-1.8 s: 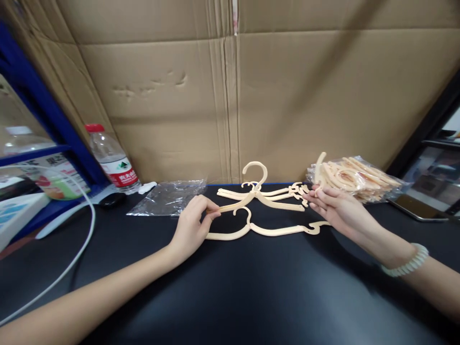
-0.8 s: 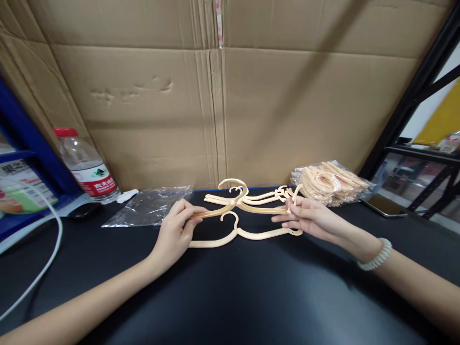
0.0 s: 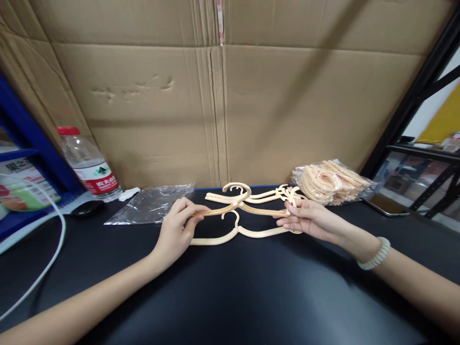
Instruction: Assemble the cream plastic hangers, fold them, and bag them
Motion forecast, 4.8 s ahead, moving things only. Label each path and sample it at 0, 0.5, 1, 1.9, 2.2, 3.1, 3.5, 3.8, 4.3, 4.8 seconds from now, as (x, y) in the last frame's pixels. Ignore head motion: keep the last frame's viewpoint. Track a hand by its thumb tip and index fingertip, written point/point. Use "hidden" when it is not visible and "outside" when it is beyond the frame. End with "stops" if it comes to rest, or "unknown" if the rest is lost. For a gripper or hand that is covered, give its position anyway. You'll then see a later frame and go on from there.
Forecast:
cream plastic hanger: (239, 203) (238, 204) (239, 196) (238, 226) (241, 247) (237, 233) (242, 231) (244, 225) stops
cream hanger end piece: (293, 198) (292, 196) (303, 192) (308, 212) (306, 229) (298, 231) (300, 224) stops
left hand: (199, 211)/(209, 210) (199, 212)/(209, 212) (206, 216)/(214, 215) (189, 235)/(196, 238) (193, 247)/(199, 255) (214, 244)/(213, 240) (208, 237)/(216, 234) (212, 232)/(220, 228) (213, 235)/(222, 221) (212, 231)/(221, 224)
right hand: (285, 207)/(291, 210) (285, 208)/(291, 209) (289, 200)/(292, 201) (309, 211)/(305, 209) (304, 228)/(308, 228) (297, 230)/(298, 226) (291, 230)/(290, 228) (291, 226)/(291, 224) (307, 193)/(303, 194) (299, 203)/(296, 204)

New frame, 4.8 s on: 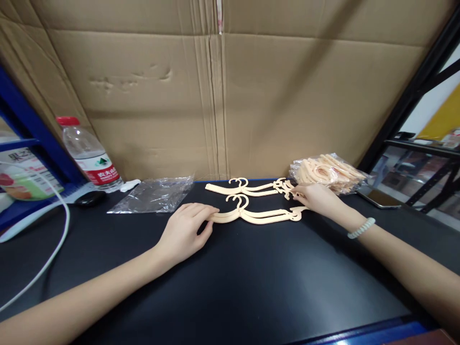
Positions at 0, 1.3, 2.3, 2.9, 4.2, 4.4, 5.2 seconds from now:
cream plastic hanger: (241, 191) (240, 178) (228, 188) (231, 194) (232, 195) (231, 195) (227, 186)
cream hanger end piece: (294, 194) (307, 173) (295, 181) (292, 188) (286, 187) (288, 187) (296, 189)
left hand: (211, 219)/(219, 213) (219, 183)/(220, 184) (209, 206)/(214, 201) (208, 208)/(214, 205) (208, 208)/(215, 207) (208, 208)/(215, 207) (209, 207)/(214, 203)
right hand: (295, 195)/(292, 196) (306, 174)/(302, 173) (285, 194)/(289, 192) (283, 200)/(287, 203) (279, 201)/(285, 206) (279, 201)/(285, 204) (284, 194)/(284, 193)

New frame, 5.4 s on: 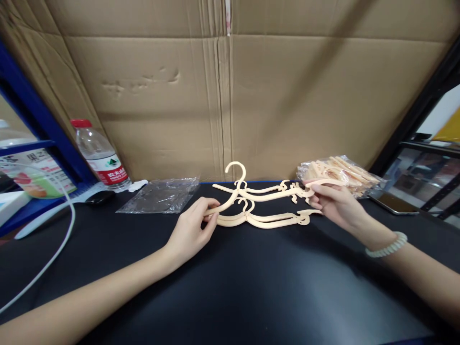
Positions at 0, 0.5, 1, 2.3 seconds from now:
cream plastic hanger: (238, 191) (249, 223) (247, 220) (248, 218)
cream hanger end piece: (314, 186) (313, 216) (314, 231) (307, 218)
left hand: (216, 213)/(219, 209) (220, 232)/(219, 236) (219, 233)/(218, 235) (222, 229)/(232, 219)
right hand: (310, 187)/(305, 185) (315, 218)/(314, 216) (306, 211)/(307, 212) (310, 220)/(311, 221)

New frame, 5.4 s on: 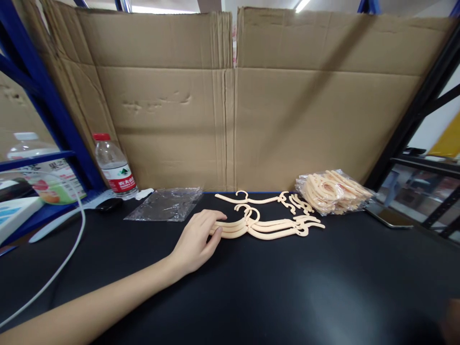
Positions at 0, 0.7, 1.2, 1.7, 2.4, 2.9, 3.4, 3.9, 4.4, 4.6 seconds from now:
cream plastic hanger: (246, 200) (246, 200) (247, 200) (245, 199) (234, 185) (237, 207) (238, 208) (241, 218) (240, 213) (238, 210)
cream hanger end piece: hidden (284, 196) (284, 198) (283, 195) (287, 187) (289, 194) (302, 205) (295, 210) (301, 207) (303, 208)
left hand: (220, 227)/(227, 220) (220, 225)/(227, 217) (227, 205)/(232, 201) (235, 201)/(233, 200) (217, 203)/(219, 202) (221, 227)/(224, 222) (221, 227)/(223, 223) (221, 229)/(225, 225) stops

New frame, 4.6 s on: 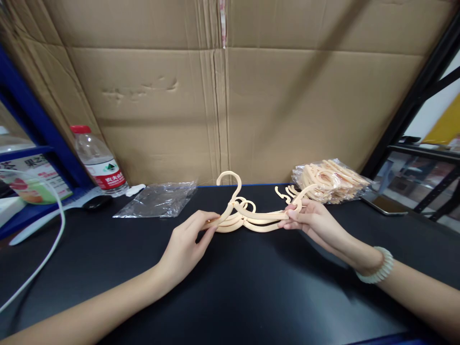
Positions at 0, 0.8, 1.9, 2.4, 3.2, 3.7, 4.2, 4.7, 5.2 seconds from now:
cream plastic hanger: (231, 204) (244, 227) (246, 223) stops
cream hanger end piece: (299, 199) (308, 227) (308, 223) (308, 223) (308, 223) (308, 223) (308, 223) (308, 223) (312, 222)
cream hanger end piece: (282, 195) (282, 195) (282, 195) (282, 195) (280, 193) (262, 190) (268, 191) (259, 182) (193, 209)
left hand: (215, 225)/(220, 220) (217, 237)/(222, 240) (236, 248)/(239, 213) (232, 244)/(241, 220) (235, 250)/(243, 223) (235, 250)/(242, 220) (233, 260)/(248, 247) (241, 254)/(246, 235) (214, 218)/(214, 216)
right hand: (285, 212)/(289, 212) (313, 224)/(314, 226) (296, 295)/(264, 273) unknown

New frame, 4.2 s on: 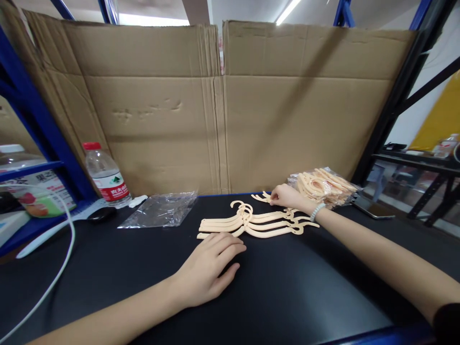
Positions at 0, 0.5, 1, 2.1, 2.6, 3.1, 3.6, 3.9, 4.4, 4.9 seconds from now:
cream plastic hanger: (246, 228) (246, 228) (247, 228) (272, 211) (273, 212) (273, 222) (272, 229) (271, 228) (266, 221) (259, 238)
cream hanger end piece: (302, 227) (302, 227) (305, 226) (319, 225) hidden hidden hidden hidden (323, 229) (315, 227)
cream hanger end piece: (266, 199) (257, 191) (197, 218) (200, 212) (202, 214) (208, 223) (203, 221) (198, 225) (199, 238) (191, 247)
left hand: (235, 264)/(248, 252) (241, 257)/(246, 240) (217, 224)/(216, 223) (218, 225)/(214, 226) (218, 227)/(215, 231) (222, 240)/(215, 242) (222, 235)/(211, 240) (220, 235)/(211, 241) (230, 254)/(227, 257) (232, 276)/(243, 243)
right hand: (273, 201)/(272, 203) (264, 192)/(262, 196) (247, 230)/(255, 233) (271, 212)/(269, 214) (274, 215)/(271, 222) (272, 224)/(270, 230) (272, 233)/(271, 240) (270, 232)/(269, 232) (265, 217)/(268, 223) (259, 237)/(262, 236)

